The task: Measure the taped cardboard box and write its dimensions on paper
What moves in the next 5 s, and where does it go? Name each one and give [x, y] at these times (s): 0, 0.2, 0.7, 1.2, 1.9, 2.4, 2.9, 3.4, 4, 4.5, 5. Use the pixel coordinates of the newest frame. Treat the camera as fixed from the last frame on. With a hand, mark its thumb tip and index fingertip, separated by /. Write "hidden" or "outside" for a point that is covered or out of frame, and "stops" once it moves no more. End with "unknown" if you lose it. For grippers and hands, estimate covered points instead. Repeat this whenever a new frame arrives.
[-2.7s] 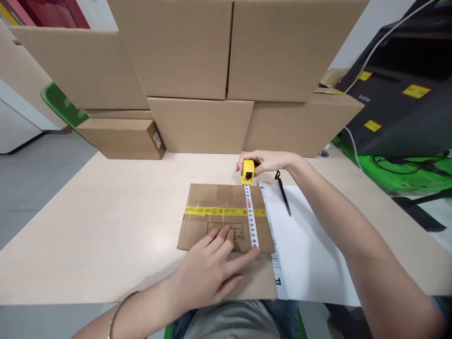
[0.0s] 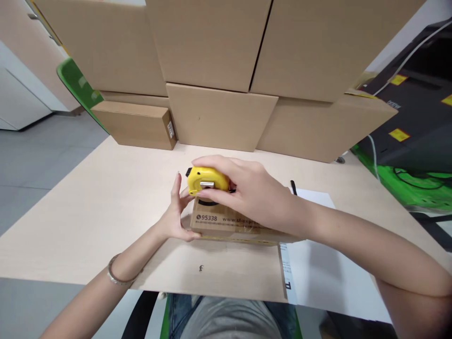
yellow tape measure: [208, 181] [211, 191] [323, 198] [325, 202] [206, 182] [229, 220] [236, 216] stops
black pen: [294, 189] [294, 189] [294, 189] [294, 189] [294, 189] [294, 189] [296, 191] [297, 192] [306, 178] [303, 179] [301, 179]
left hand: [200, 240]/[175, 175] [201, 240]/[178, 176] [199, 239]/[202, 195] [198, 237]/[202, 196] [201, 233]/[190, 176] [204, 186]/[207, 185] [207, 185]/[207, 185] unknown
right hand: [204, 191]/[190, 173] [203, 202]/[190, 184] [320, 209]/[308, 188] [324, 212]/[312, 190] [208, 188]/[195, 174] [223, 216]/[222, 205] [276, 186]/[277, 195] [292, 194]/[296, 203] [271, 180]/[279, 183] [269, 183]/[279, 186] [270, 184]/[281, 186]

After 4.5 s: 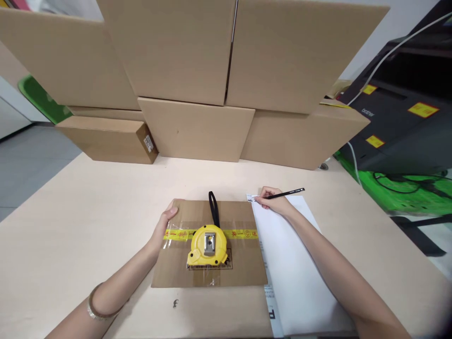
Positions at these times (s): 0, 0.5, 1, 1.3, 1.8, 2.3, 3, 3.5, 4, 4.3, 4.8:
cardboard box with yellow tape: [210, 242] [210, 241] [211, 241] [213, 241] [214, 240] [215, 239] [215, 247] [217, 248] [219, 243] [216, 239] [215, 239]
yellow tape measure: [208, 246] [208, 246] [208, 246] [208, 246] [208, 246] [208, 246] [209, 250] [180, 227] [213, 226] [279, 224] [280, 225]
black pen: [283, 194] [282, 193] [282, 193] [283, 193] [273, 202] [273, 207] [262, 214] stops
left hand: [178, 206]/[183, 207] [178, 206]/[183, 208] [179, 206]/[184, 205] [179, 206]/[186, 206] [178, 208]/[184, 209] [178, 205]/[187, 201] [157, 210]/[185, 216] [153, 210]/[185, 214] [171, 226]/[184, 216] stops
right hand: [252, 197]/[263, 200] [253, 198]/[265, 199] [255, 199]/[265, 200] [255, 198]/[264, 199] [272, 209]/[280, 224] [272, 213]/[281, 228] [201, 264]/[207, 233] [171, 241]/[177, 215] [208, 238]/[207, 223] [273, 234]/[272, 221] [275, 235]/[276, 224]

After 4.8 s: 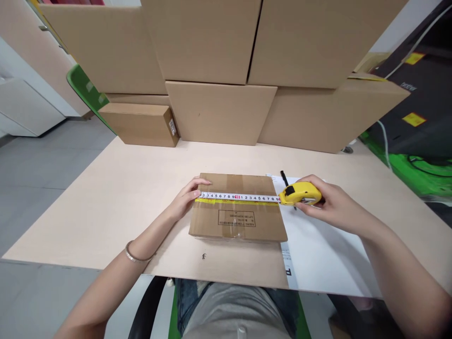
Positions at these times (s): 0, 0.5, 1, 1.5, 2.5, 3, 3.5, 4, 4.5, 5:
cardboard box with yellow tape: [237, 207] [238, 208] [238, 207] [238, 207] [238, 207] [238, 207] [247, 202] [252, 209] [253, 204] [249, 203]
yellow tape measure: [301, 194] [218, 189] [258, 205] [271, 223] [263, 169] [303, 190] [344, 202] [221, 177] [279, 184] [335, 190]
left hand: [202, 191]/[209, 185] [188, 180]/[207, 185] [205, 206]/[214, 185] [245, 258]/[255, 238] [247, 259]/[268, 239] [201, 201]/[195, 181] [209, 199]/[205, 171] [211, 234]/[185, 175] [210, 232]/[204, 186] [210, 228]/[204, 185]
right hand: [296, 203]/[297, 194] [216, 199]/[216, 189] [270, 216]/[251, 201] [281, 225]/[264, 229] [268, 177]/[254, 175] [295, 200]/[291, 196] [339, 203]/[325, 199] [218, 191]/[218, 179] unknown

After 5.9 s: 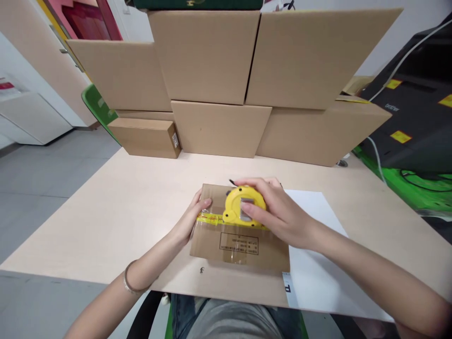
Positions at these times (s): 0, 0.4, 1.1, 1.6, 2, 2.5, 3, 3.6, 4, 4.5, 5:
cardboard box with yellow tape: [242, 227] [240, 218] stops
yellow tape measure: [244, 207] [249, 216] [249, 212] stops
black pen: [284, 189] [284, 189] [302, 177] [301, 183] stops
right hand: [240, 202]/[233, 188] [253, 206]/[252, 201] [284, 183]/[291, 191] [271, 187]/[280, 192] [269, 190]/[279, 193] [269, 191]/[280, 193] [269, 190]/[268, 187] unknown

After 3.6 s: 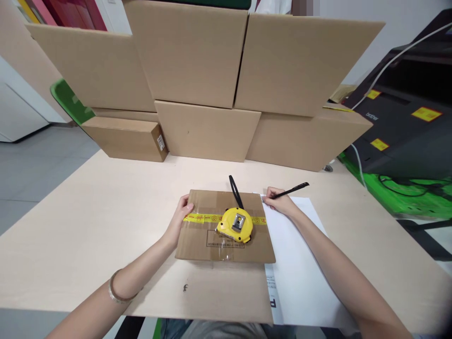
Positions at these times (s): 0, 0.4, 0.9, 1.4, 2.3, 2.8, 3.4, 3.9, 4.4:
yellow tape measure: [236, 225] [236, 225] [236, 225] [236, 225] [236, 225] [236, 225] [236, 226] [245, 207] [194, 209]
black pen: [288, 191] [287, 190] [287, 192] [287, 191] [285, 185] [281, 202] [274, 201] stops
left hand: [193, 203]/[195, 198] [193, 203]/[195, 198] [193, 202]/[195, 198] [192, 203]/[195, 198] [192, 202]/[195, 198] [193, 201]/[195, 192] [195, 204]/[199, 199] [182, 195]/[199, 199] [181, 195]/[195, 201]

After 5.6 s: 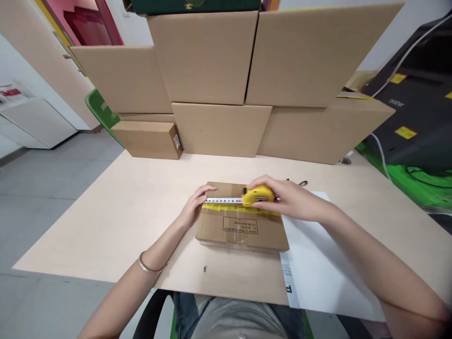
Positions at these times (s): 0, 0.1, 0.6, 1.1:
yellow tape measure: [258, 196] [233, 193] [251, 196] [273, 232]
left hand: [208, 196]/[214, 190] [203, 191]/[213, 189] [189, 194]/[205, 177] [252, 255]/[254, 250]
right hand: [254, 202]/[248, 191] [231, 202]/[225, 186] [249, 206]/[241, 187] [285, 240]/[266, 242]

